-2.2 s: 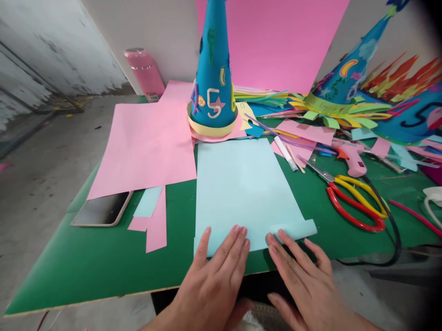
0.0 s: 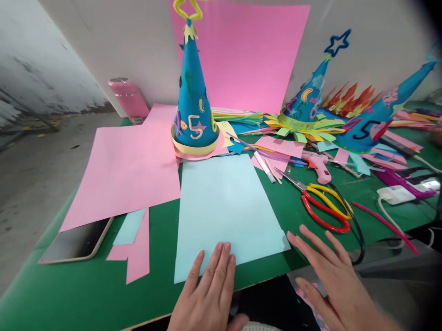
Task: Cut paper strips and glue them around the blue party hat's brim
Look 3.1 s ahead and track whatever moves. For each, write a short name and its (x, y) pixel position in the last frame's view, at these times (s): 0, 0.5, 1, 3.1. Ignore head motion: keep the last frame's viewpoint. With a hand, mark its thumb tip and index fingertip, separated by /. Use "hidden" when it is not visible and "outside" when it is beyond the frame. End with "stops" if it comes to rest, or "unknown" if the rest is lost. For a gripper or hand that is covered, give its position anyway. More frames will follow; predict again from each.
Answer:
smartphone: (79, 239) (79, 239) (79, 239) (96, 241)
left hand: (250, 308)/(236, 259) (231, 316)/(221, 268) outside/(196, 277) (117, 205)/(89, 184)
right hand: (297, 277)/(288, 241) (263, 295)/(246, 269) (293, 275)/(281, 250) (251, 277)/(240, 254)

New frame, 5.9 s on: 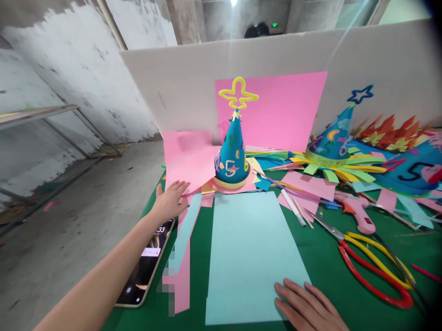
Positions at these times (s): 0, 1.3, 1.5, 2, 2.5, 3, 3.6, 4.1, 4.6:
light blue paper sheet: (252, 253) (252, 253) (252, 253) (252, 253) (257, 256) (255, 248) (256, 248) (259, 247) (261, 247)
red and yellow scissors: (363, 256) (358, 249) (362, 250) (409, 248) (390, 310) outside outside outside outside
left hand: (183, 197)/(189, 184) outside/(275, 298) outside/(274, 298) (256, 306)/(270, 295) (278, 305)/(290, 291) (290, 307)/(299, 288) (290, 307)/(304, 296) (292, 304)/(305, 295) (296, 304)/(307, 294)
right hand: (290, 326)/(274, 305) (380, 268)/(367, 242) (377, 266)/(373, 251) (386, 261)/(377, 244) outside/(367, 277) outside/(402, 321) outside/(391, 315) outside/(372, 299) outside/(367, 301)

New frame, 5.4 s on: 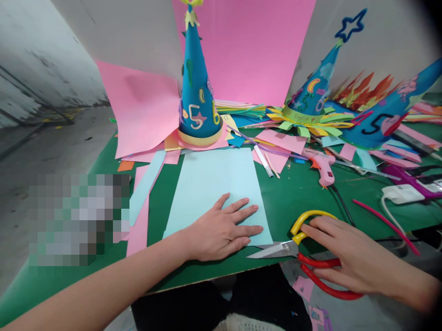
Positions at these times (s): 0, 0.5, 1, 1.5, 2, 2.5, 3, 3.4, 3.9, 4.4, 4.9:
light blue paper sheet: (218, 196) (219, 196) (221, 197) (222, 197) (223, 197) (224, 197) (226, 197) (228, 197) stops
red and yellow scissors: (309, 251) (295, 252) (287, 255) (288, 255) (287, 257) (280, 260) (281, 260) (277, 261) (272, 260) (273, 263) (259, 263)
right hand: (312, 259)/(297, 231) (301, 262)/(286, 233) (294, 265)/(280, 234) (295, 263)/(281, 234) (292, 264)/(279, 235) (291, 268)/(280, 240) (290, 269)/(280, 243) (286, 269)/(276, 243) (284, 270)/(272, 243) (282, 271)/(271, 243) (274, 273)/(262, 243)

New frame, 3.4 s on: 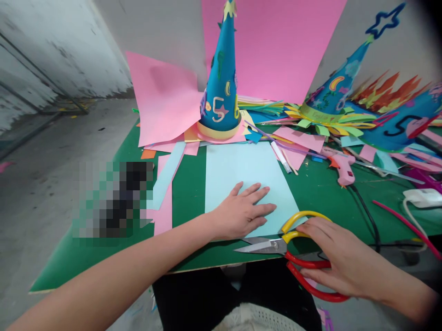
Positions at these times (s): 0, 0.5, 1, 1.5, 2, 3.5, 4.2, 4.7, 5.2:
red and yellow scissors: (298, 250) (294, 249) (295, 252) (282, 251) (280, 252) (274, 248) (309, 256) (329, 198) (336, 194)
light blue paper strip: hidden hidden hidden hidden hidden hidden hidden (275, 225) (253, 222)
right hand: (304, 260)/(295, 234) (303, 261)/(291, 234) (300, 262)/(290, 234) (293, 262)/(281, 234) (287, 261)/(276, 234) (282, 260)/(270, 233) (317, 266)/(308, 231) (326, 201)/(337, 183) (264, 221)/(264, 219)

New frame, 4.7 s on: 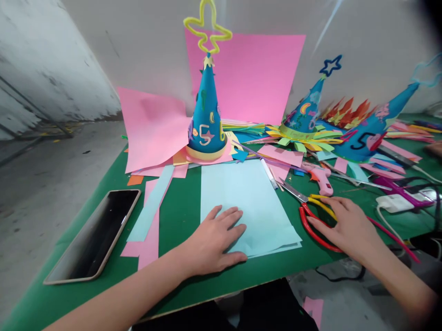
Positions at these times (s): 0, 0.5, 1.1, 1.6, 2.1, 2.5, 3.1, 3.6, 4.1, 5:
light blue paper strip: (266, 246) (244, 245) (212, 230) (159, 199) (154, 202) stops
left hand: (246, 258)/(246, 230) (245, 254)/(241, 238) (201, 228)/(170, 235) (168, 200)/(162, 193) (210, 231)/(211, 209) (235, 267)/(237, 234) (213, 257)/(222, 254) (212, 231)/(207, 234) (260, 296)/(263, 248) (260, 305)/(262, 248)
right hand: (312, 215)/(320, 197) (255, 243)/(255, 241) (269, 207)/(277, 219) (282, 213)/(282, 220) (294, 245)/(285, 234) (284, 244)/(274, 238) (285, 245)/(279, 247) (275, 229)/(278, 234) (274, 228)/(278, 235) (276, 228)/(273, 224)

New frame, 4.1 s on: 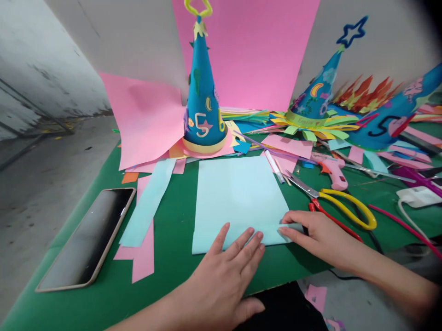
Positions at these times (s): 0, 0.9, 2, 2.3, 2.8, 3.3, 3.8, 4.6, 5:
light blue paper sheet: (240, 200) (239, 203) (239, 202) (240, 202) (238, 203) (238, 204) (238, 204) (224, 201) (224, 203)
left hand: (267, 306)/(269, 251) (268, 316)/(268, 251) (248, 298)/(250, 249) (250, 295)/(250, 251) (250, 296)/(247, 255) (259, 304)/(247, 259) (225, 298)/(215, 266) (254, 301)/(238, 249) (255, 302)/(237, 248)
right hand: (282, 228)/(285, 235) (283, 227)/(280, 222) (274, 282)/(256, 256) (271, 279)/(254, 260) (271, 278)/(251, 262) (269, 279)/(253, 259) (271, 282)/(252, 259) (256, 291)/(234, 262) (276, 283)/(259, 251)

